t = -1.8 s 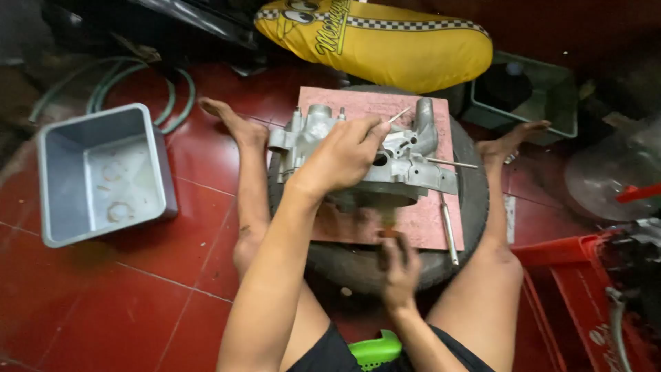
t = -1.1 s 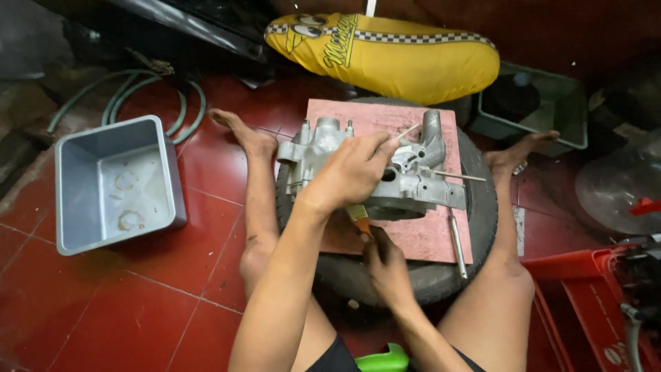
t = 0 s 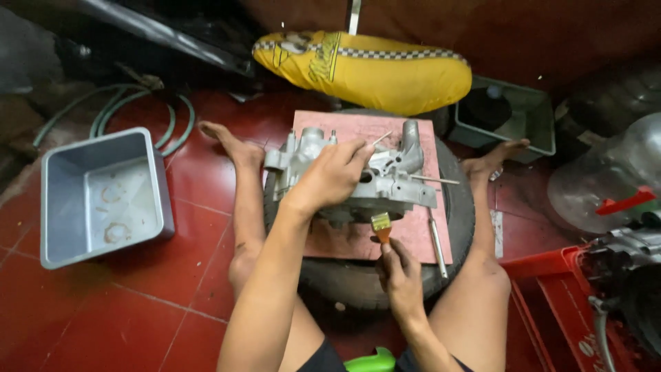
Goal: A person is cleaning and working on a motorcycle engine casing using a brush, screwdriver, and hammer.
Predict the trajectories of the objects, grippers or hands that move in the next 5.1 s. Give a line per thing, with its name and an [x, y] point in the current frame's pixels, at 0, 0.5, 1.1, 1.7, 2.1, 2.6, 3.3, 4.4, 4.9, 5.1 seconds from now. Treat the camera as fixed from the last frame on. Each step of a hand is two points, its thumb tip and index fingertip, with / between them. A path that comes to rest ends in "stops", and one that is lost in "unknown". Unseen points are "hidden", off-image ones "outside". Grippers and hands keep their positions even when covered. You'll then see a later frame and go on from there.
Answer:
silver engine casing: [359, 181] [358, 177] [357, 178] [358, 175] [364, 170] [364, 178] [366, 186] [364, 163] [368, 144] [368, 139]
orange-handled paintbrush: [383, 234] [380, 230] [377, 234] [336, 236] [357, 232] [387, 237] [375, 230] [399, 221] [401, 222] [396, 237]
small red-handled screwdriver: [376, 142] [376, 141] [372, 136] [375, 131] [375, 127] [370, 134] hidden hidden [376, 127] [372, 131]
left hand: [367, 151]/[367, 157] [368, 150]/[367, 155] [364, 146]/[366, 147] [368, 144]/[368, 146] [374, 134]/[371, 153] [366, 140]/[363, 155] [368, 145]/[363, 162] [372, 128]/[368, 144] [377, 136]/[366, 151] [377, 137]/[362, 155]
right hand: [387, 249]/[375, 243] [382, 243]/[372, 242] [378, 247]/[370, 240] [335, 244]/[336, 238] [355, 241]/[350, 236] [394, 247]/[391, 237] [378, 237]/[380, 224] [398, 237]/[398, 213] [397, 236]/[401, 213] [404, 254]/[395, 228]

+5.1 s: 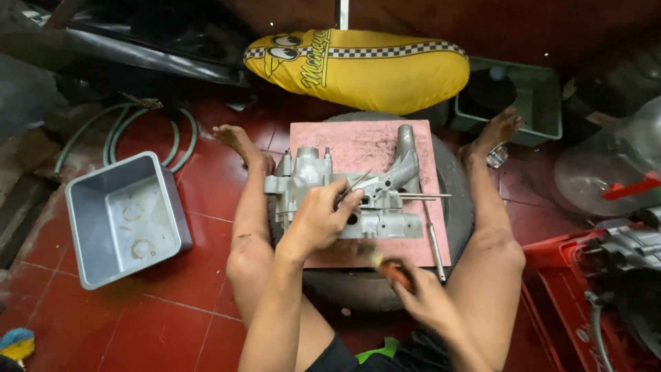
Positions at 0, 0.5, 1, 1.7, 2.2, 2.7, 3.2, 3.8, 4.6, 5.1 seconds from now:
silver engine casing: [349, 196] [337, 220] [335, 228] [331, 215] [351, 218] [334, 205] [321, 200] [321, 197] [314, 194] [314, 194]
orange-handled paintbrush: [390, 270] [436, 275] [483, 253] [468, 184] [443, 199] [413, 241] [337, 271] [358, 277] [427, 273] [449, 270]
small red-handled screwdriver: [354, 185] hidden hidden [452, 173] [431, 198] [396, 229] [316, 271] [333, 274] [354, 298] [371, 316]
long all-metal screwdriver: [433, 243] [433, 243] [433, 243] [433, 243] [433, 243] [433, 243] [433, 243] [433, 243] [433, 243] [481, 249]
left hand: [359, 194]/[347, 207] [340, 297]/[341, 310] [362, 293]/[356, 267] [366, 271]/[336, 239] [418, 281]/[362, 250] [363, 225]/[322, 196] [314, 216]/[295, 181] [283, 222]/[285, 205] [320, 296]/[337, 298] [373, 323]/[385, 308]
right hand: [399, 286]/[389, 261] [417, 291]/[424, 276] [450, 247]/[447, 246] [451, 196]/[452, 188] [436, 215]/[439, 216] [405, 252]/[413, 255] [416, 186]/[407, 190] [348, 293]/[337, 286] [419, 279]/[430, 270] [450, 285]/[456, 270]

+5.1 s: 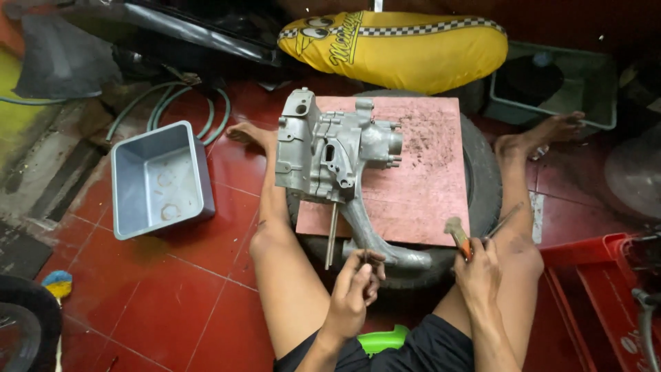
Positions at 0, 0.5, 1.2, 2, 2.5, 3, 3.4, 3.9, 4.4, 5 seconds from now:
silver engine casing: [333, 155] [333, 155] [333, 155] [333, 155] [341, 169] [332, 150] [334, 158] stops
orange-handled paintbrush: [462, 241] [454, 228] [463, 208] [432, 182] [436, 164] [416, 145] [361, 144] [358, 165] [367, 169] [366, 126]
small red-handled screwdriver: [367, 260] [368, 274] [402, 268] [406, 220] stops
long all-metal screwdriver: [500, 224] [506, 230] [467, 245] [427, 216] [435, 190] stops
left hand: [368, 269]/[382, 256] [370, 285]/[383, 279] [407, 256]/[400, 239] [413, 220]/[417, 194] [280, 106]/[290, 108] [296, 94]/[299, 82] [304, 101]/[313, 86] [308, 109]/[316, 92] stops
right hand: [461, 256]/[469, 241] [454, 246]/[465, 230] [454, 221]/[472, 214] [430, 194]/[435, 189] [463, 189]/[453, 163] [441, 118]/[440, 119] [368, 133]/[371, 127] [356, 167]/[356, 164] [362, 166]/[373, 178] [363, 115]/[368, 127]

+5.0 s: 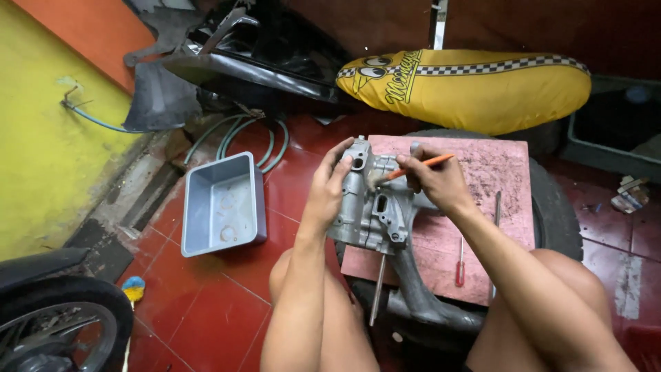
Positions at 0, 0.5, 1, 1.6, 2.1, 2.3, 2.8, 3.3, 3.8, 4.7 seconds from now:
orange-handled paintbrush: [405, 170] [394, 162] [404, 159] [403, 161] [398, 162] [403, 159] [406, 159] [404, 163] [390, 191] [401, 185]
left hand: [347, 160]/[351, 140] [349, 160]/[352, 140] [348, 160]/[351, 141] [348, 159]/[352, 140] [347, 158]/[352, 139] [346, 157]/[350, 139] [346, 157]/[351, 139] [344, 159]/[349, 141] [336, 153]/[348, 139] [306, 146]/[347, 135]
right hand: [401, 160]/[407, 171] [384, 155]/[389, 162] [395, 154]/[398, 164] [394, 152]/[396, 162] [387, 154]/[391, 163] [389, 163]/[389, 168] [393, 157]/[391, 158] [392, 165]/[389, 158] [382, 199]/[378, 188] [397, 185]/[397, 184]

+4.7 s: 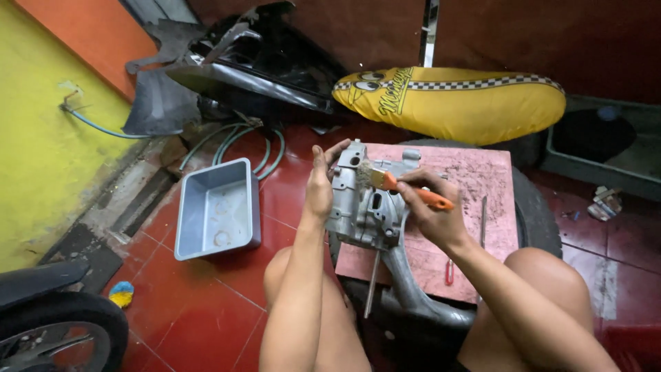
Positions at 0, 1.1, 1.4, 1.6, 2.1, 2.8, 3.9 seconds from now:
orange-handled paintbrush: [403, 188] [403, 175] [401, 176] [407, 166] [377, 152] [392, 149] [402, 149]
left hand: [315, 148]/[353, 140] [324, 148]/[352, 143] [329, 151]/[354, 145] [333, 150]/[359, 145] [335, 151]/[359, 145] [338, 155]/[360, 149] [342, 156]/[358, 149]
right hand: [399, 188]/[399, 187] [396, 170]/[397, 170] [395, 171]/[397, 169] [392, 164]/[396, 162] [372, 175]/[373, 157] [383, 162]/[387, 156] [387, 156]/[392, 149]

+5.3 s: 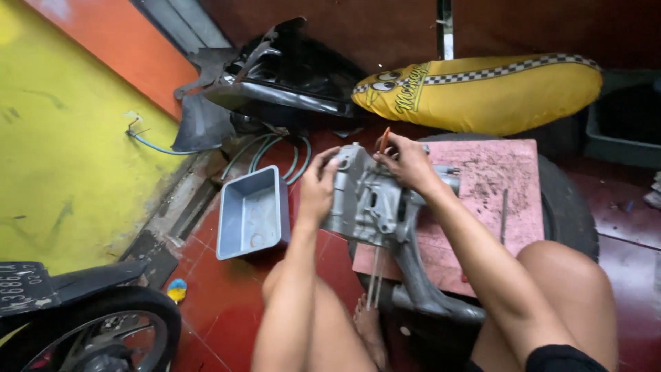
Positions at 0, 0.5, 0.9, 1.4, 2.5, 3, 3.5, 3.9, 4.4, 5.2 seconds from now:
silver engine casing: [376, 200] [363, 202] [355, 201] [367, 206] [366, 203] [362, 205] [356, 203] [365, 201] stops
orange-handled paintbrush: [383, 145] [386, 154] [413, 192] [402, 213] [407, 207] [399, 180] [394, 152] [390, 164] [474, 151] [455, 188]
left hand: [336, 161]/[338, 148] [309, 169]/[319, 155] [330, 164]/[312, 160] [328, 178]/[318, 160] [328, 177]/[316, 167] [348, 174]/[330, 160] [347, 177]/[329, 158] [345, 177]/[336, 156] [327, 190]/[316, 172] [318, 178]/[305, 178]
right hand: [377, 159]/[381, 148] [380, 174]/[382, 166] [399, 196]/[400, 187] [384, 214]/[383, 206] [396, 222]/[403, 222] [389, 187]/[384, 177] [383, 160]/[383, 152] [383, 173]/[378, 165] [456, 155]/[457, 153] [441, 175]/[443, 189]

